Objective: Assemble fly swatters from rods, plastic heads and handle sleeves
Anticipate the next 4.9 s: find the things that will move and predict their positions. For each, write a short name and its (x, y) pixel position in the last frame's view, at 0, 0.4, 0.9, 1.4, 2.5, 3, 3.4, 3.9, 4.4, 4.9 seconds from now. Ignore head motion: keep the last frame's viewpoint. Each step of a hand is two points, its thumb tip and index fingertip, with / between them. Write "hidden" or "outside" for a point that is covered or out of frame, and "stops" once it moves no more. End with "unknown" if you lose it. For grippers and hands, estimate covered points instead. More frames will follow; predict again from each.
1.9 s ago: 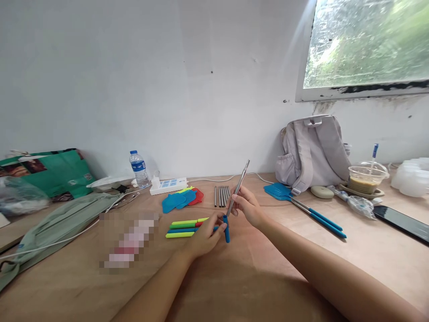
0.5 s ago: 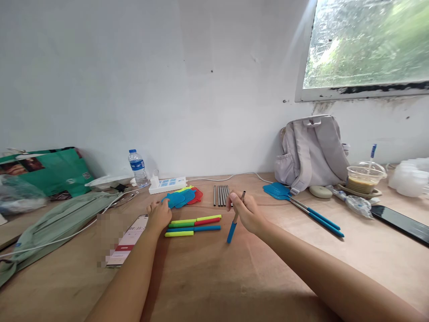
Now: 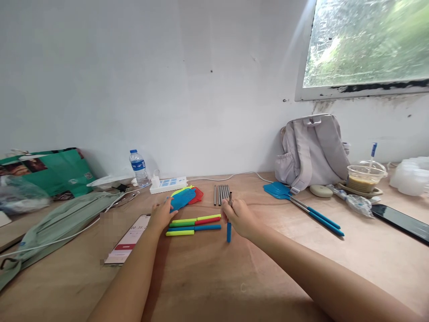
blue handle sleeve: (229, 232) (232, 230) (233, 231) (265, 227) hidden hidden hidden hidden hidden (264, 219)
metal rod: (230, 207) (235, 200) (234, 203) (240, 200) (241, 199) (240, 199) (243, 201) (241, 205) (232, 215) (244, 218)
blue swatter head: (180, 200) (182, 199) (174, 198) (174, 182) (212, 203) (212, 204) (210, 210) (210, 213) (201, 213) (211, 217)
left hand: (176, 210)/(175, 201) (177, 210)/(174, 194) (168, 205)/(172, 197) (172, 194)/(168, 195) (206, 210)/(203, 203) (205, 211)/(202, 205) (215, 212)/(208, 202) (217, 212)/(210, 203) (206, 214)/(199, 201) (216, 220)/(210, 211)
right hand: (222, 202)/(226, 222) (228, 196)/(227, 215) (224, 199)/(226, 220) (230, 195)/(230, 194) (239, 199)/(231, 198) (239, 199)/(232, 198) (239, 202)/(240, 197) (244, 216)/(237, 203) (242, 219)/(238, 215) (256, 221)/(255, 220)

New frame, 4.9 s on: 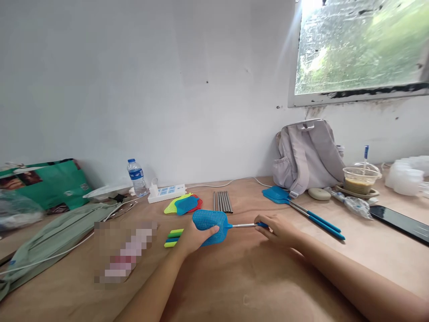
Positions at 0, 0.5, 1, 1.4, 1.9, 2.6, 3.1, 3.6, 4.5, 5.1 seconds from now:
blue handle sleeve: (264, 226) (310, 201) (313, 211) (316, 220) stops
metal rod: (244, 225) (292, 192) (296, 204) stops
blue swatter head: (211, 226) (269, 182) (276, 193) stops
blue handle sleeve: (209, 236) (209, 236) (209, 236) (209, 236) (209, 237) (213, 238) (219, 231) (222, 235) stops
metal rod: hidden (230, 202) (230, 202) (230, 202) (230, 202) (231, 191) (233, 181) (223, 192) (222, 205) (224, 203)
left hand: (217, 229)/(210, 220) (192, 210)/(189, 210) (173, 211)/(172, 211) (182, 213)/(183, 212) (210, 240)/(216, 237) (220, 240)/(222, 237) (221, 225)/(220, 222) (223, 229)/(223, 224) (180, 210)/(183, 212) (179, 208)/(180, 208)
right hand: (258, 228)/(256, 227) (299, 197)/(300, 202) (298, 209)/(300, 210) (271, 213)/(269, 205) (233, 214)/(232, 210) unknown

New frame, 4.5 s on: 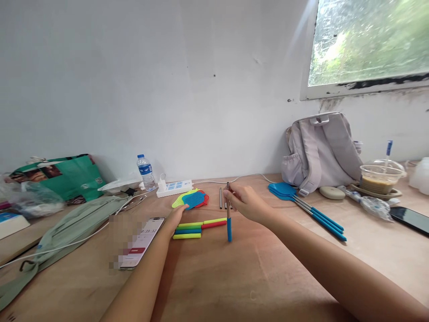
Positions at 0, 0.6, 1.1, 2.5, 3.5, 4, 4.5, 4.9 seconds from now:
blue handle sleeve: (229, 230) (230, 229) hidden (302, 225) (303, 225) (301, 223) (297, 226) (294, 220)
metal rod: (229, 200) (231, 199) (240, 195) (261, 213) (261, 213) (258, 223) (258, 228) (254, 220)
blue swatter head: (193, 199) (193, 197) (194, 190) (222, 205) (222, 207) (218, 224) (219, 231) (214, 222)
left hand: (187, 204)/(189, 207) (186, 202)/(187, 202) (184, 200)/(182, 195) (216, 213)/(209, 212) (216, 214)/(209, 214) (220, 225)/(221, 215) (225, 230)/(228, 226) (215, 218)/(219, 218)
right hand: (226, 193)/(230, 202) (228, 196)/(230, 203) (236, 199)/(235, 203) (255, 215)/(243, 208) (255, 215)/(244, 208) (252, 226)/(249, 219) (255, 239)/(251, 224) (261, 228)/(250, 226)

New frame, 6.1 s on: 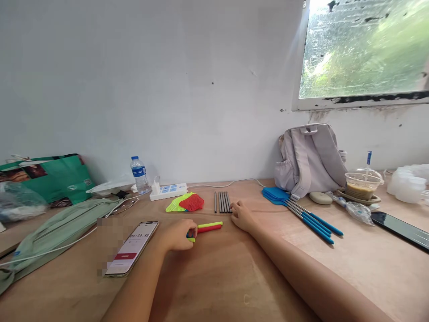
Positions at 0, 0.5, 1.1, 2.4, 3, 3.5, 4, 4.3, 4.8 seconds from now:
yellow-green handle sleeve: (184, 240) (184, 242) (208, 243) (229, 237) stops
metal rod: (229, 201) (231, 204) (245, 203) (232, 203) (230, 208) stops
left hand: (186, 243)/(193, 241) (187, 246)/(192, 243) (213, 235)/(213, 232) (222, 227)/(223, 224) (178, 215)/(185, 216) (184, 213)/(185, 214) (183, 212)/(180, 208) (183, 213)/(181, 211) (181, 212)/(177, 210)
right hand: (235, 216)/(230, 210) (232, 214)/(230, 211) (243, 209)/(243, 205) (225, 207)/(227, 210) (225, 207)/(224, 217) (223, 210)/(225, 222) (226, 211)/(228, 221) stops

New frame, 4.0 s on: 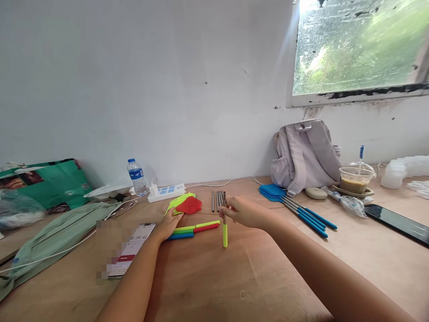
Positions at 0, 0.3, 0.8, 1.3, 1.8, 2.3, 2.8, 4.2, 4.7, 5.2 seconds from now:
yellow-green handle sleeve: (225, 236) (225, 236) (225, 236) (224, 236) (247, 218) (267, 203) (270, 197) hidden (307, 217) (304, 223)
metal rod: (225, 208) (224, 209) (225, 208) (223, 209) (231, 198) (234, 203) (237, 206) (241, 206) (292, 196) (284, 204)
yellow-green swatter head: (177, 203) (176, 204) (177, 204) (170, 196) (192, 205) (198, 207) (198, 218) (210, 209) (277, 178) (268, 190)
left hand: (181, 213)/(178, 209) (181, 214)/(179, 211) (179, 212)/(175, 211) (173, 209)/(172, 199) (188, 205)/(180, 206) (196, 208)/(185, 209) (202, 215)/(200, 204) (189, 204)/(196, 201) (187, 210)/(186, 209) (195, 219)/(200, 218)
right hand: (221, 209)/(223, 220) (221, 210)/(224, 219) (221, 211)/(223, 221) (219, 213)/(222, 222) (226, 200)/(219, 194) (227, 206)/(215, 201) (229, 214)/(224, 198) (249, 209)/(242, 206) (289, 199)/(292, 201) (249, 205)/(245, 201)

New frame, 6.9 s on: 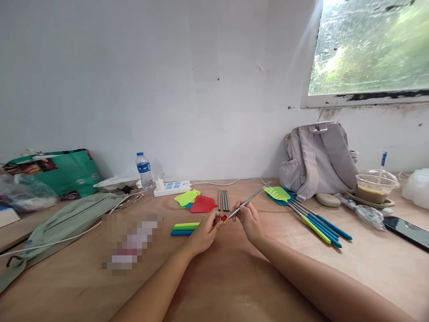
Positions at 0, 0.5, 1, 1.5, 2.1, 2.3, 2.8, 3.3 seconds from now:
red handle sleeve: (222, 219) (224, 230) (223, 230) (232, 230) (230, 229) (230, 229) (246, 225) (246, 227)
metal rod: (247, 201) (241, 195) (227, 200) (242, 198) (236, 199) (235, 200) (250, 197) (246, 200)
red swatter head: (204, 204) (204, 204) (204, 204) (204, 204) (204, 203) (202, 202) (192, 200) (195, 208)
left hand: (223, 221)/(225, 222) (227, 223)/(230, 222) (219, 218)/(221, 218) (193, 205)/(194, 210) (185, 206)/(194, 210) (182, 205)/(190, 207) (183, 202)/(180, 200) (184, 201)/(185, 201)
right hand: (239, 207)/(238, 208) (232, 210)/(231, 212) (223, 216)/(226, 223) (237, 208)/(231, 224) (231, 212)/(229, 228) (230, 215)/(227, 230) (244, 210)/(245, 211) (243, 209)/(238, 217)

